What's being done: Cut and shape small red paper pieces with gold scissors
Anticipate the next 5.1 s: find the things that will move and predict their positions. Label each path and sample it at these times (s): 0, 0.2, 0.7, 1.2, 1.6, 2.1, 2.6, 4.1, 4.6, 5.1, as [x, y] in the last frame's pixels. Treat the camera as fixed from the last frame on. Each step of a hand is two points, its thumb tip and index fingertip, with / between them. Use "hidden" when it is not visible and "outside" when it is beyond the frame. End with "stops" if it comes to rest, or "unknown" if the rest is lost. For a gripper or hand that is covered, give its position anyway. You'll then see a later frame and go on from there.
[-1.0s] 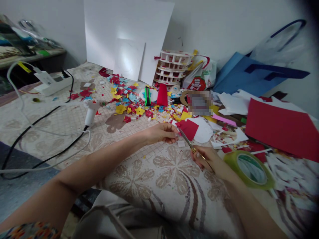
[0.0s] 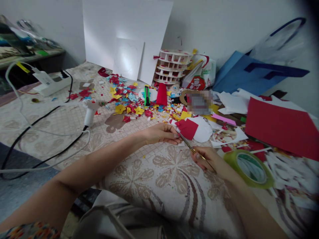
left hand: [180, 138]/[177, 137] [179, 138]/[177, 138] [179, 138]/[177, 137] [179, 139]/[177, 138] [179, 135]/[176, 134] [176, 130]/[175, 130] [178, 133]/[179, 133] stops
right hand: [192, 154]/[197, 163] [192, 154]/[198, 163] [190, 154]/[199, 163] [191, 151]/[196, 161] [195, 155]/[197, 163] [192, 157]/[199, 165] [187, 159]/[198, 166] [186, 161]/[196, 167] [186, 159]/[197, 167] [186, 157]/[192, 163]

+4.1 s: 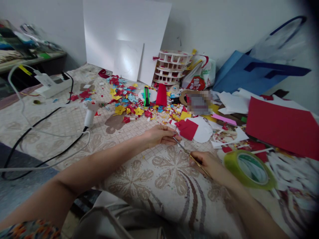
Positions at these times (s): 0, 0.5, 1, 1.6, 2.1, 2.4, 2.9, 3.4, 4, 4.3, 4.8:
small red paper piece: [178, 136] [178, 136] [178, 136] [176, 130] [177, 131] [176, 133] [176, 133] [176, 133] [176, 129] [177, 131] [177, 133]
left hand: [177, 134]/[178, 134] [177, 134]/[178, 134] [176, 134]/[177, 134] [174, 126]/[173, 127] [174, 132]/[177, 130] [174, 132]/[177, 130] [174, 132]/[178, 131] [175, 131]/[177, 132] [174, 128]/[174, 128] [176, 129]/[176, 130] [176, 131]/[177, 131]
right hand: [186, 162]/[196, 168] [186, 160]/[197, 167] [186, 158]/[192, 163] [185, 160]/[194, 167] [189, 159]/[195, 164] [189, 159]/[197, 165] [188, 157]/[196, 165] [187, 156]/[195, 164] [187, 155]/[193, 162] [189, 157]/[194, 165] [190, 156]/[195, 166]

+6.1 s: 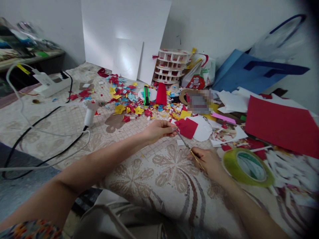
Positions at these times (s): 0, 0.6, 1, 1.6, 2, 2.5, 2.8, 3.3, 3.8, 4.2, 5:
gold scissors: [191, 152] [193, 153] [192, 153] [194, 151] [193, 151] [192, 152] [193, 152] [193, 152] [195, 147] [202, 141] [196, 130]
small red paper piece: [177, 131] [177, 132] [177, 132] [175, 124] [177, 128] [178, 131] [179, 131] [178, 131] [176, 128] [177, 131] [181, 133]
left hand: [177, 130]/[177, 130] [177, 130]/[177, 131] [178, 131]/[177, 131] [175, 122]/[173, 123] [177, 128]/[175, 127] [179, 130]/[176, 130] [178, 131]/[176, 130] [178, 130]/[176, 130] [175, 126]/[174, 126] [178, 130]/[176, 129] [179, 134]/[179, 132]
right hand: [186, 154]/[193, 162] [187, 158]/[195, 164] [187, 157]/[196, 163] [188, 154]/[194, 160] [187, 158]/[196, 162] [187, 157]/[196, 162] [187, 155]/[196, 162] [187, 154]/[196, 161] [191, 150]/[198, 156] [202, 147]/[205, 146] [183, 134]/[184, 138]

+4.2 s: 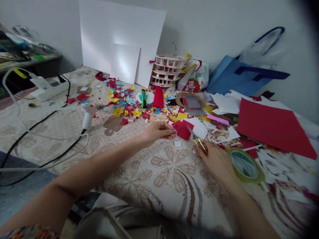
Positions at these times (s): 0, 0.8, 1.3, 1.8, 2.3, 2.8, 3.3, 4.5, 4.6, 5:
gold scissors: [197, 141] [191, 131] stops
small red paper piece: [174, 133] [178, 134] [179, 136] [178, 136] [179, 135] [180, 137] [177, 136] [178, 135] [178, 135] [176, 139]
left hand: [175, 132]/[173, 131] [176, 135]/[176, 133] [176, 137]/[176, 134] [176, 135]/[174, 132] [175, 136]/[176, 134] [176, 138]/[179, 137] [175, 137]/[175, 133] [176, 134]/[175, 131] [177, 135]/[176, 131] [178, 137]/[175, 133]
right hand: [199, 147]/[201, 147] [180, 136]/[180, 140] [180, 139]/[181, 139] [181, 137]/[182, 138] [183, 135]/[182, 140] [180, 139]/[180, 138] [178, 139]/[177, 140] [183, 136]/[183, 140] [183, 136]/[183, 139] [179, 139]/[179, 143]

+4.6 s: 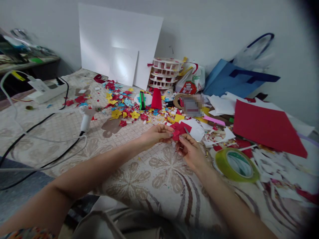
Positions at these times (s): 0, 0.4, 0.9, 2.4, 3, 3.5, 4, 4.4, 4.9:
small red paper piece: [175, 136] [173, 140] [138, 107] hidden hidden hidden hidden hidden hidden
left hand: [174, 136]/[173, 132] [176, 138]/[173, 134] [136, 110]/[137, 109] [131, 108]/[132, 107] [137, 119]/[138, 117] [175, 136]/[171, 132] [139, 117]/[140, 118] [161, 127]/[158, 126] [162, 131]/[163, 132]
right hand: [180, 137]/[180, 140] [176, 140]/[176, 144] [183, 136]/[181, 140] [187, 135]/[186, 136] [187, 134]/[187, 135] [172, 142]/[174, 134] unknown

